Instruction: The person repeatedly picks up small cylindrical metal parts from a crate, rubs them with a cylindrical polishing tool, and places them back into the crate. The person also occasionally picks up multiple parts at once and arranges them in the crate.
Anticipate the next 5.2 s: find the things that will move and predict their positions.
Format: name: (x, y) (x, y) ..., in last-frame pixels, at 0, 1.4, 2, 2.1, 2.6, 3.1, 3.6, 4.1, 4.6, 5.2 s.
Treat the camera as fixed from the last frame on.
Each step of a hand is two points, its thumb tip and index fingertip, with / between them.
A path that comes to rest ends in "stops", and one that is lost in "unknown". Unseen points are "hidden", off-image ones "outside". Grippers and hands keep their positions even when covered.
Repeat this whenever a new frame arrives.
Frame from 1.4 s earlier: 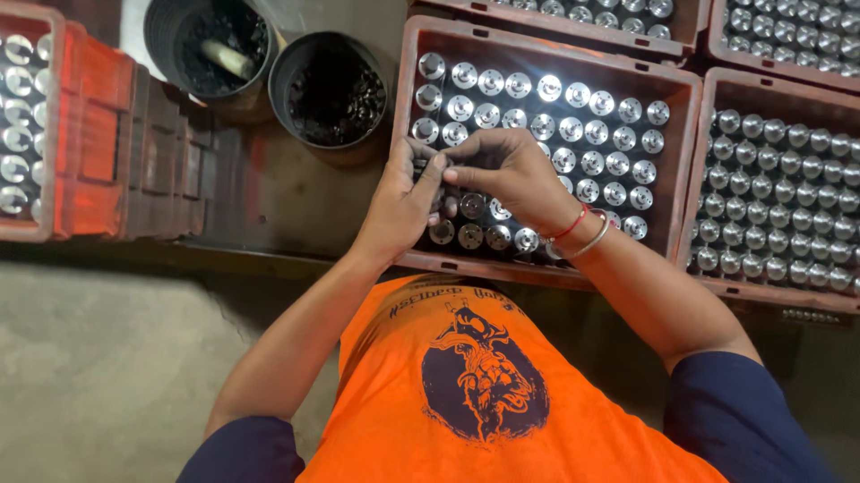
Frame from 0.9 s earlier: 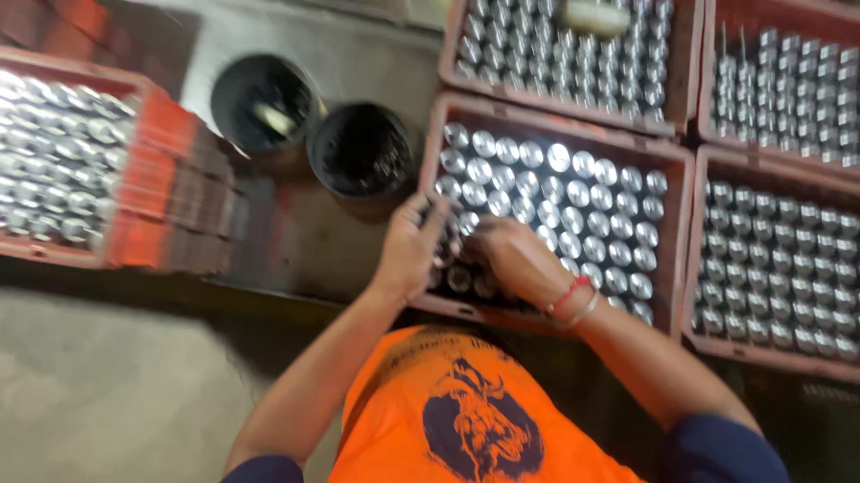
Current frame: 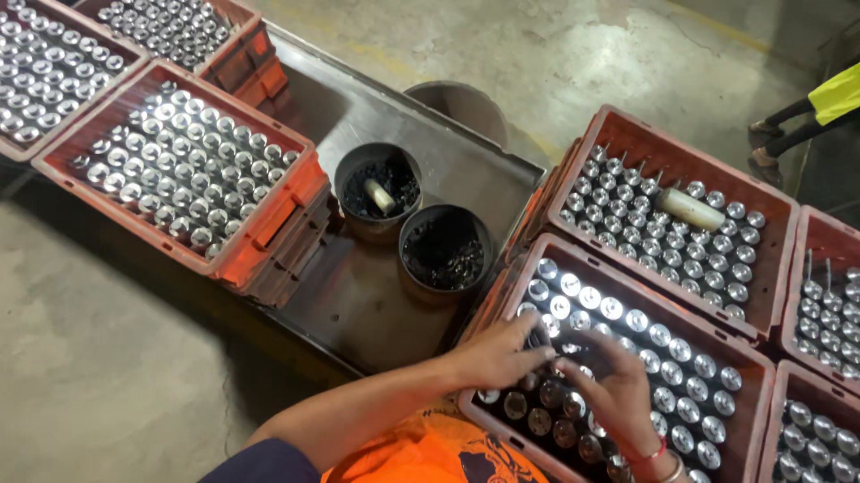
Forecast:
handful of small dark metal bolts: (536, 343) (483, 360) (500, 366) (518, 378) (484, 355) (489, 362) (523, 361) (500, 339) (520, 330) (544, 349)
small hex-head metal bolt: hidden hidden hidden (546, 367) (545, 390) (525, 388) stops
left hand: (550, 352)/(541, 346) (496, 324)/(507, 331) (519, 338)/(520, 346) (535, 352)/(532, 356) (507, 315)/(505, 328) (505, 337)/(503, 338) (542, 353)/(529, 341) (503, 320)/(515, 309) (522, 319)/(530, 310) (559, 352)/(585, 332)
right hand: (560, 366)/(567, 337) (542, 379)/(543, 367) (556, 374)/(552, 356) (549, 373)/(556, 346) (545, 390)/(551, 375) (536, 405)/(519, 386) (550, 353)/(544, 354) (559, 346)/(549, 345) (550, 362)/(548, 352) (566, 345)/(568, 311)

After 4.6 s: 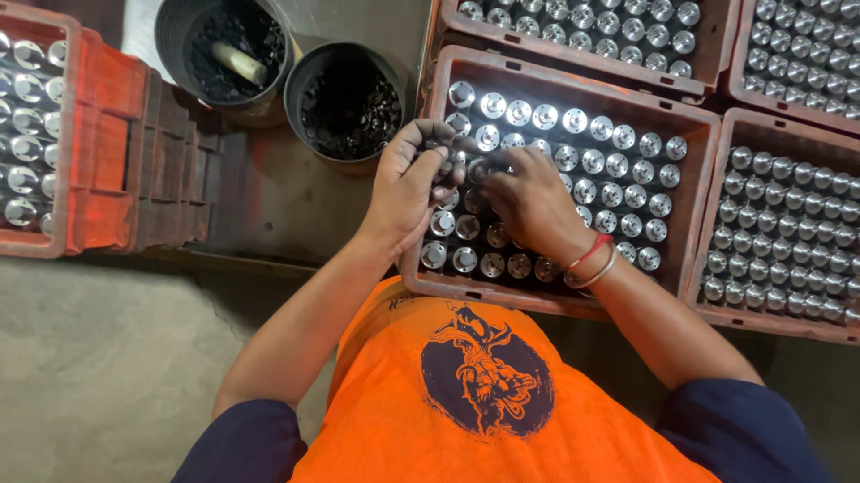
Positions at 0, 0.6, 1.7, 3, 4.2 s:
handful of small dark metal bolts: (445, 166) (475, 178) (436, 178) (456, 102) (516, 83)
small hex-head metal bolt: hidden (481, 163) (485, 136) hidden hidden
left hand: (444, 153)/(449, 140) (491, 176)/(514, 144) (435, 144)/(456, 130) (478, 87)/(472, 91) (532, 71)/(514, 76)
right hand: (487, 187)/(482, 178) (497, 165)/(492, 125) (497, 140)/(490, 136) (493, 83)/(493, 79) (537, 108)/(535, 91)

